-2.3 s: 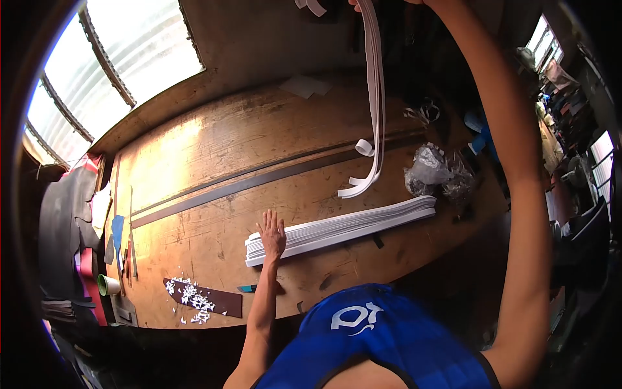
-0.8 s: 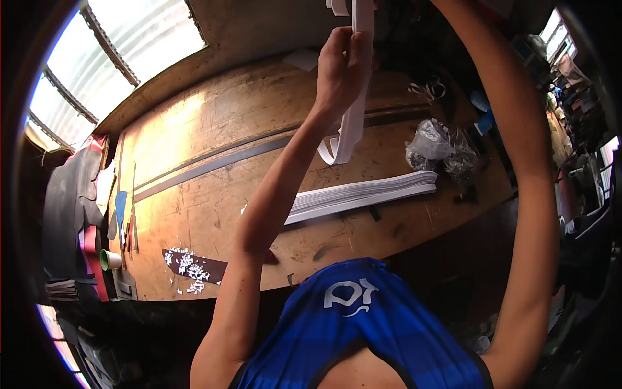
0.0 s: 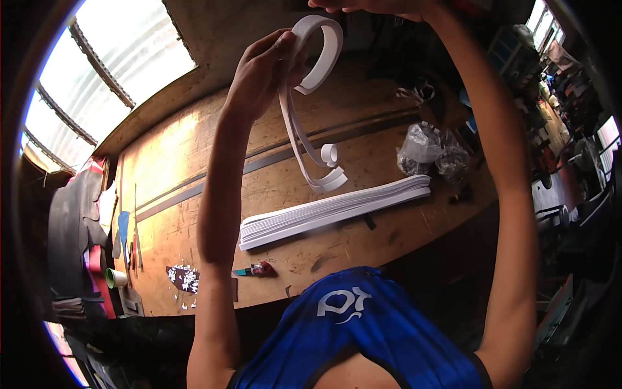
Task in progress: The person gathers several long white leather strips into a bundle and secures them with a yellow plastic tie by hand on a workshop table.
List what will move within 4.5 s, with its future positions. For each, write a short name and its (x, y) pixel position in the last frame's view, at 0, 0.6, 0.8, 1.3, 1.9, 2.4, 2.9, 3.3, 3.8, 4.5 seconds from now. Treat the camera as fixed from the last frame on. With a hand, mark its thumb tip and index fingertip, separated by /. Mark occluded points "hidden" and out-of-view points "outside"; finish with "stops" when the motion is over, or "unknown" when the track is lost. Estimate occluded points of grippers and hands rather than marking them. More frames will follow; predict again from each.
small bunch of long white leather strips: (286, 88) (271, 90) (275, 110) (340, 50) (346, 84) (308, 181) (350, 226) (347, 215) (349, 226) (345, 227)
left hand: (287, 31)/(305, 42) (255, 32)/(265, 34) (284, 31)/(272, 14) outside outside (171, 192)/(173, 184) (264, 252)/(256, 245) (263, 238)/(259, 238) (273, 247)/(264, 249) (274, 249)/(252, 248)
right hand: outside (268, 15)/(264, 23) outside/(276, 0) (322, 8)/(327, 7) (354, 108)/(356, 116) (412, 175)/(412, 169) (437, 195)/(433, 189) (423, 193)/(427, 183) (424, 197)/(428, 192) (427, 199)/(436, 195)

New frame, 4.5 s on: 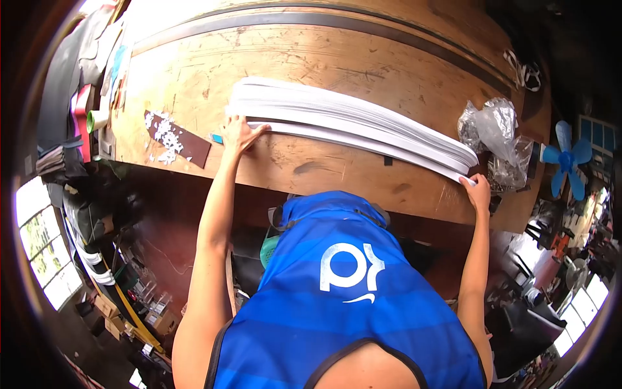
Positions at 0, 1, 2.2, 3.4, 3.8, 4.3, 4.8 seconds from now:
small bunch of long white leather strips: (362, 142) (339, 132) stops
utility knife with teal band: (220, 140) (220, 140) (187, 146) (185, 154) (181, 160) (166, 164) (159, 167)
dark brown leather piece: (178, 139) (178, 139) (178, 139) (182, 132) (179, 133) (177, 130) (152, 130)
pile of small white leather scraps: (167, 138) (167, 138) (167, 138) (167, 138) (168, 133) (173, 129) (153, 130)
left hand: (267, 127)/(243, 115) (209, 172)/(199, 167) (184, 162)/(188, 153) (183, 163)/(180, 158) (178, 168)/(174, 162) (165, 172)/(164, 170) (159, 177)/(158, 174)
right hand: (461, 180)/(471, 184) (424, 160)/(425, 158) (180, 160)/(182, 158) (201, 170)/(205, 139) (195, 168)/(197, 137) (192, 165)/(190, 134) (160, 152)/(143, 130)

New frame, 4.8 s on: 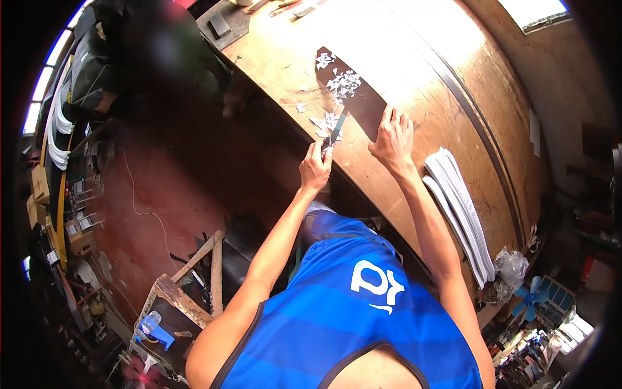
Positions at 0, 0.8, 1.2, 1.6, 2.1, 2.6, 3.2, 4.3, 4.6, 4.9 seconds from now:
utility knife with teal band: (331, 136) (323, 130) (317, 132) (322, 142) (304, 153) (284, 177) (251, 166) (227, 145) (230, 153) (226, 148)
dark brown leather piece: (354, 94) (365, 80) (364, 70) (421, 78) (442, 100) stops
pile of small white leather scraps: (339, 89) (321, 97) (321, 97) (321, 97) (321, 97) (321, 97) (321, 97) (305, 82) (310, 81) (310, 81)
left hand: (331, 149)/(325, 142) (322, 143)/(315, 140) (314, 147)/(309, 143) (318, 157)/(313, 151) (304, 165)/(300, 163) (285, 192)/(280, 189) (249, 179)/(247, 178) (225, 159)/(223, 157) (228, 165)/(226, 164) (224, 161)/(222, 161)
right hand: (376, 139)/(393, 104) (384, 127)/(395, 96) (384, 117)/(392, 83) (411, 119)/(450, 103) (440, 135)/(465, 122) (390, 126)/(411, 121) (379, 86)/(393, 83) (316, 66)/(333, 60) (331, 83)/(348, 80) (349, 83)/(362, 75)

